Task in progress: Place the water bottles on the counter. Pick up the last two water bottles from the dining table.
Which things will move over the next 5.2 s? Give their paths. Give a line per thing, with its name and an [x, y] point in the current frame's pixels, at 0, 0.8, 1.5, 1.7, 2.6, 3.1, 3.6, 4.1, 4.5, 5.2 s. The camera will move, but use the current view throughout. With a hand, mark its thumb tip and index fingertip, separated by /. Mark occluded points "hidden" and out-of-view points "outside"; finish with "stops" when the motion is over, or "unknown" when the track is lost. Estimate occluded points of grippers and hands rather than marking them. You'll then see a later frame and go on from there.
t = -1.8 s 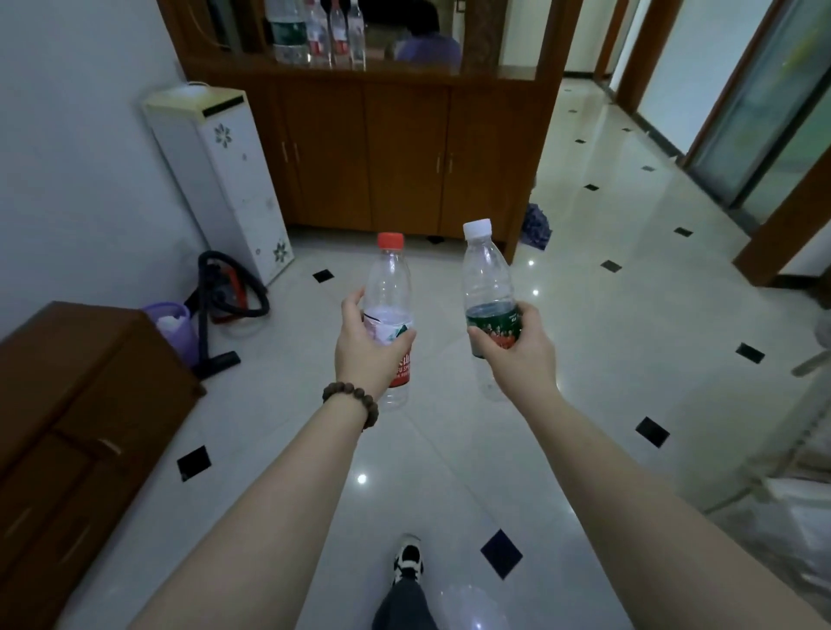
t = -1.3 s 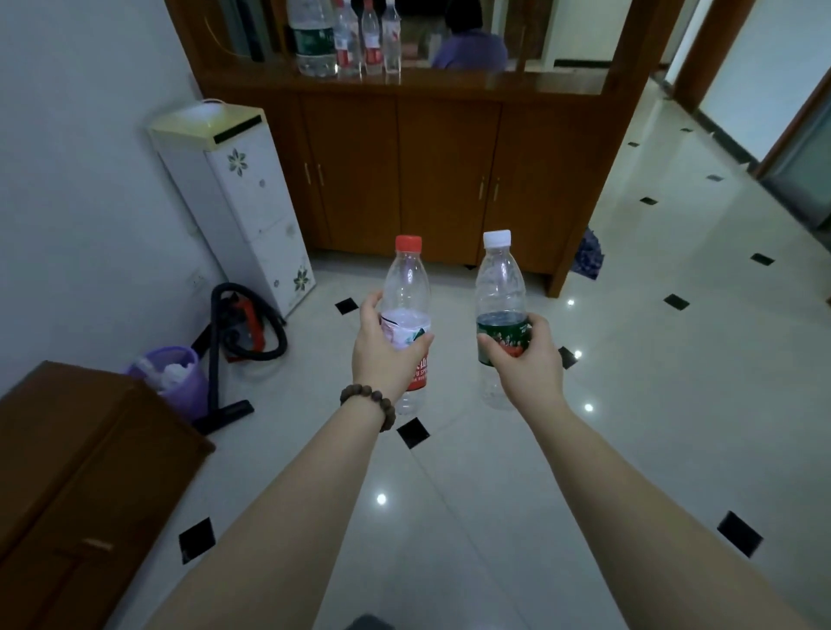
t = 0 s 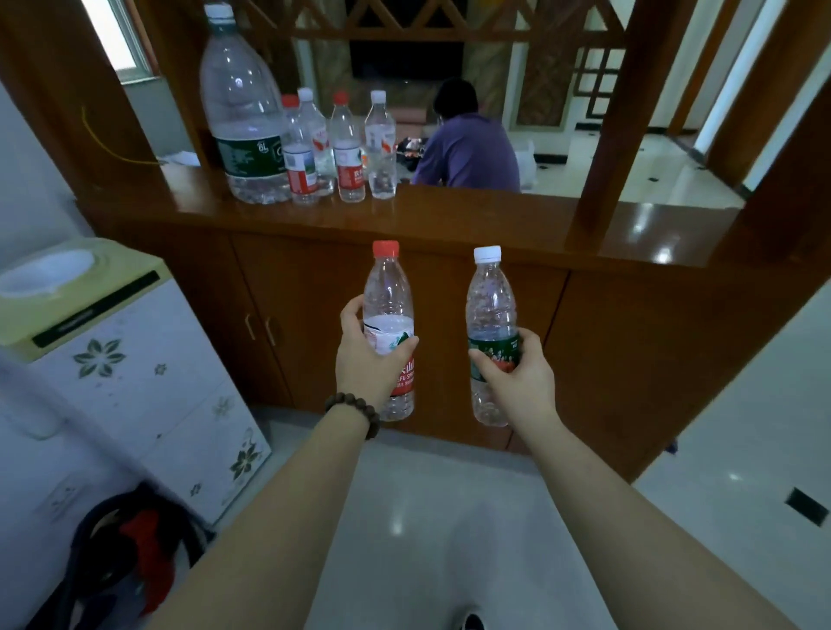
red-capped bottle with red and white label: [388, 333] [363, 172] [342, 168] [340, 169] [341, 175] [341, 175] hidden hidden hidden hidden
bottle with green and orange label: [492, 338] [442, 159] [387, 153] [386, 153] [389, 174] [389, 174] hidden hidden hidden hidden
left hand: [415, 338]/[367, 296] [389, 169]/[350, 143] [368, 166]/[333, 142] [368, 167]/[333, 147] [356, 210]/[317, 204] [295, 363]/[236, 399] outside unknown
right hand: [472, 348]/[507, 324] [432, 173]/[448, 159] [380, 171]/[392, 153] [380, 174]/[392, 153] [398, 204]/[392, 195] [313, 342]/[290, 331] outside unknown

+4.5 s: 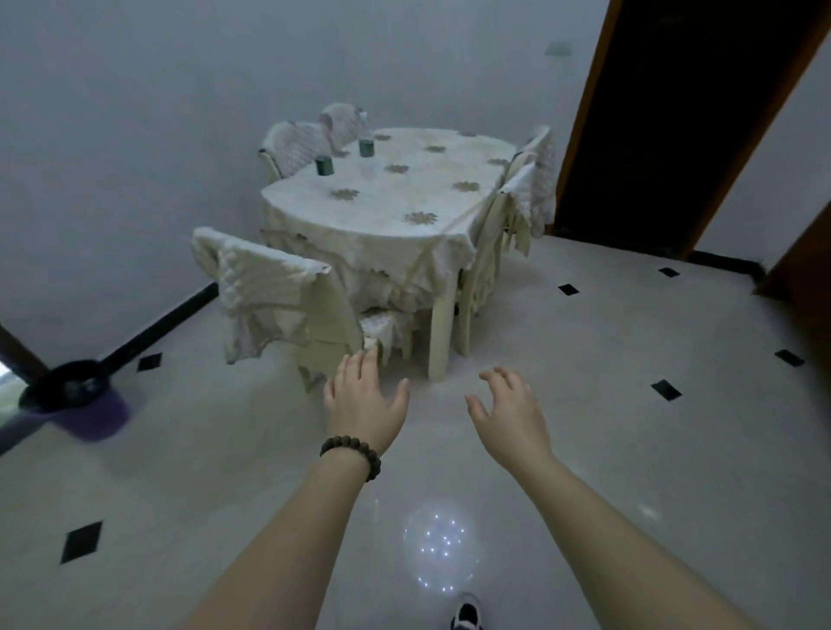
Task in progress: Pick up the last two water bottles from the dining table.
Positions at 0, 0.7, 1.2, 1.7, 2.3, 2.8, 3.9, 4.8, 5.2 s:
white-capped bottle with green label: [323, 158] [323, 158] [323, 158] [323, 158] [323, 158] [323, 158] [329, 155] [355, 156] [332, 162]
left hand: [401, 376]/[370, 343] [282, 266]/[247, 257] [116, 266]/[75, 260] [33, 228]/[6, 220] [167, 165]/[161, 154] [246, 148]/[250, 139] [322, 136]/[329, 130] [363, 134]/[374, 131] [346, 140]/[363, 138]
right hand: [471, 393]/[483, 373] [348, 259]/[351, 251] [182, 247]/[185, 238] [102, 210]/[112, 204] [197, 159]/[209, 155] [268, 158]/[281, 158] [320, 151]/[337, 149] [350, 152]/[362, 150] [329, 156]/[334, 157]

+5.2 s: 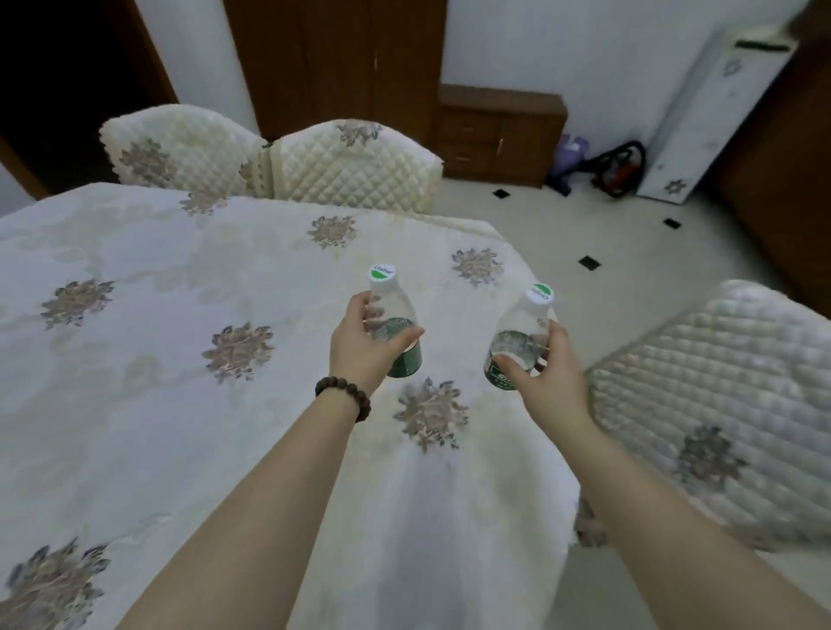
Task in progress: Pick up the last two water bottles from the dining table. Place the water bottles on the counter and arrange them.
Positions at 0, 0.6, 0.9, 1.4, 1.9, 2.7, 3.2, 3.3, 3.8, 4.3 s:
white-capped bottle with green label: [393, 333] [810, 396] outside outside outside outside outside outside outside outside
white-capped bottle with green label: [517, 344] outside outside outside outside outside outside outside outside outside
left hand: [420, 325]/[383, 297] outside outside outside outside outside outside outside outside outside
right hand: [499, 356]/[535, 319] outside outside outside outside outside outside outside outside outside

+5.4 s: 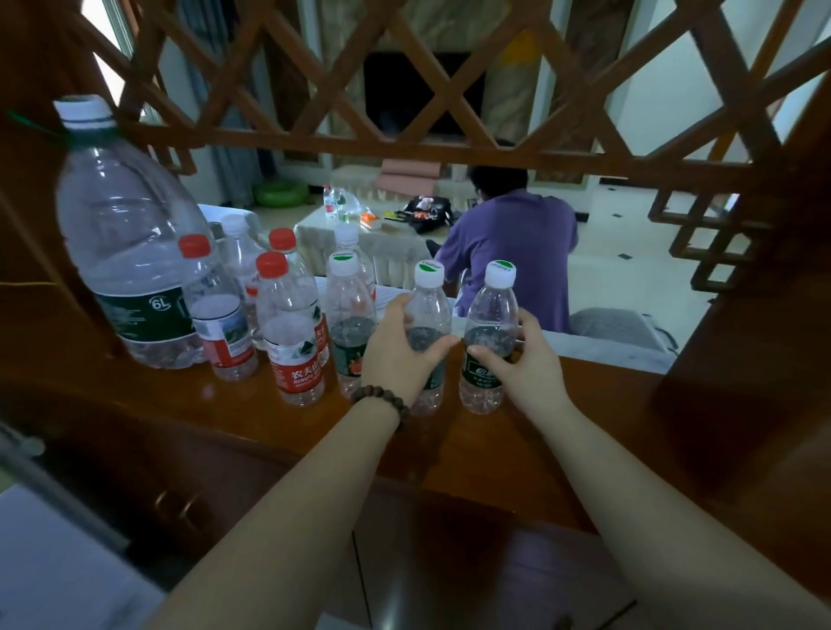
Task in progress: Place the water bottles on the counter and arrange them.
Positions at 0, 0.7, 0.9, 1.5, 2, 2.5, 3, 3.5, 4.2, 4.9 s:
red-capped bottle with red and white label: [290, 333] [290, 333] [290, 333] [290, 333] [290, 333] [290, 333] [290, 333] [248, 323] [234, 312] [244, 307]
red-capped bottle with landscape label: [217, 310] [217, 310] [217, 310] [217, 310] [212, 310] [194, 301] stops
white-capped bottle with white and red label: [244, 275] [244, 275] [244, 275] [244, 275] [250, 280] [236, 279] [226, 237] stops
red-capped bottle with red and white label: [299, 286] [299, 286] [299, 286] [299, 286] [299, 286] [299, 286] [299, 286] [297, 302] [280, 290] [265, 240]
left hand: [460, 334]/[411, 290] [450, 274]/[387, 220] [390, 230]/[345, 176] [160, 253]/[119, 192] [206, 259]/[202, 232] [195, 243]/[181, 208] [282, 272]/[284, 226] [234, 263]/[233, 233] [238, 267]/[233, 237] [342, 267]/[333, 217]
right hand: [469, 346]/[499, 306] [502, 290]/[557, 229] [467, 229]/[501, 167] [246, 215]/[251, 193] [219, 242]/[219, 220] [212, 228]/[201, 205] [300, 221]/[286, 195] [279, 252]/[262, 227] [267, 250]/[259, 230] [340, 223]/[327, 190]

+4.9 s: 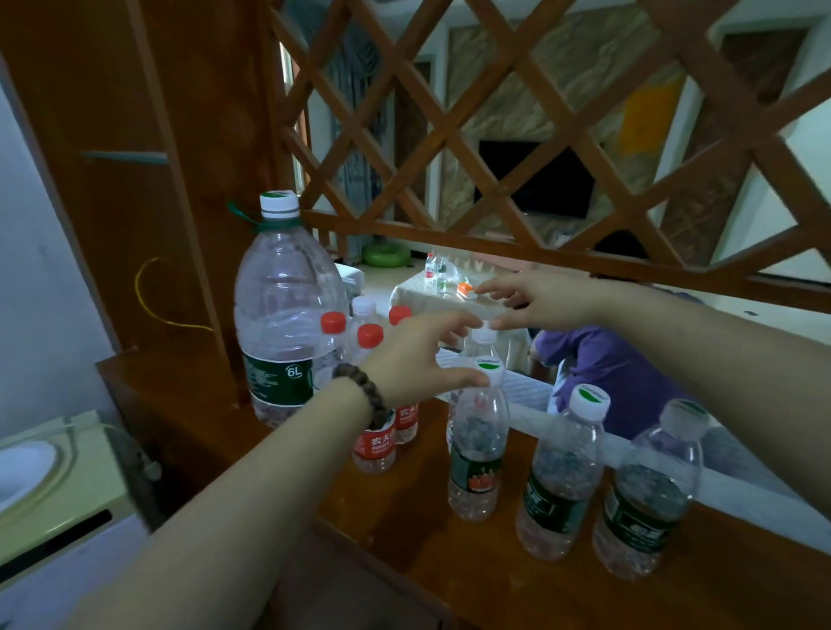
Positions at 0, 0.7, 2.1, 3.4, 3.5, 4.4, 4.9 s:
bottle with green and orange label: [478, 442] [411, 421] [424, 459] stops
white-capped bottle with green label: [562, 474] [562, 474] [562, 474] [469, 446] [466, 448] [473, 443] [482, 451]
white-capped bottle with green label: [648, 492] [648, 492] [648, 492] [497, 413] [488, 412] [482, 408] [478, 402]
white-capped bottle with white and red label: [475, 364] [475, 395] [446, 347] stops
left hand: [490, 378]/[482, 320] [433, 381]/[421, 339] [499, 352]/[481, 299] [500, 394]/[473, 358] [496, 395]/[469, 364] [491, 388]/[450, 356] [490, 428]/[406, 373]
right hand: [485, 324]/[471, 287] [476, 348]/[467, 325] [527, 324]/[510, 287] [508, 361]/[506, 330] [497, 361]/[493, 332] [486, 370]/[480, 337] [487, 364]/[480, 340]

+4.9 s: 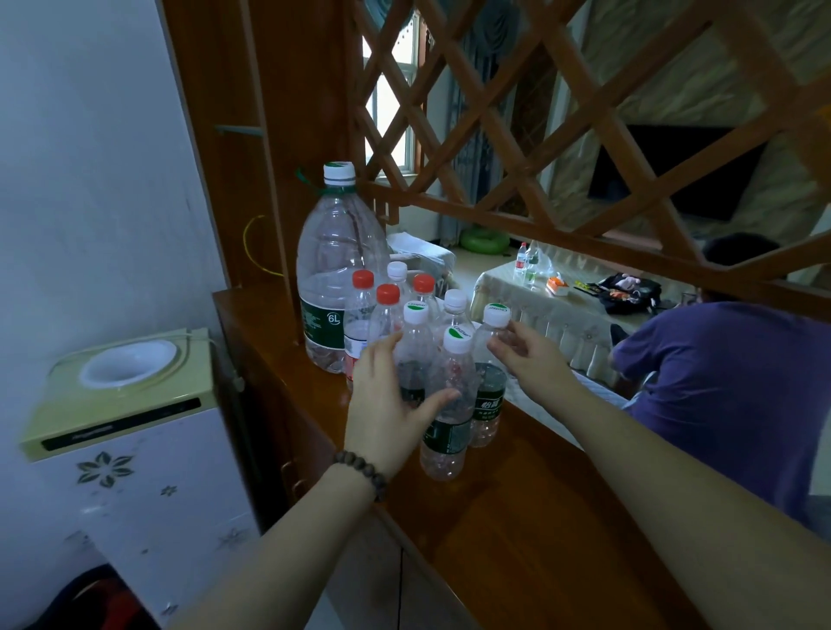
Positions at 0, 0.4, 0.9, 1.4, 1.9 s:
white-capped bottle with green label: [449, 407] [449, 399] [443, 396] [442, 400] [437, 395]
white-capped bottle with green label: [487, 377] [484, 377] [483, 377] [483, 379] [475, 362]
left hand: [458, 387]/[399, 326] [477, 437]/[373, 377] [474, 427]/[380, 374] [398, 368]/[330, 335] [390, 368]/[340, 328]
right hand: [487, 337]/[492, 316] [456, 425]/[487, 358] [453, 417]/[477, 361] [436, 442]/[511, 375] [394, 402]/[500, 391]

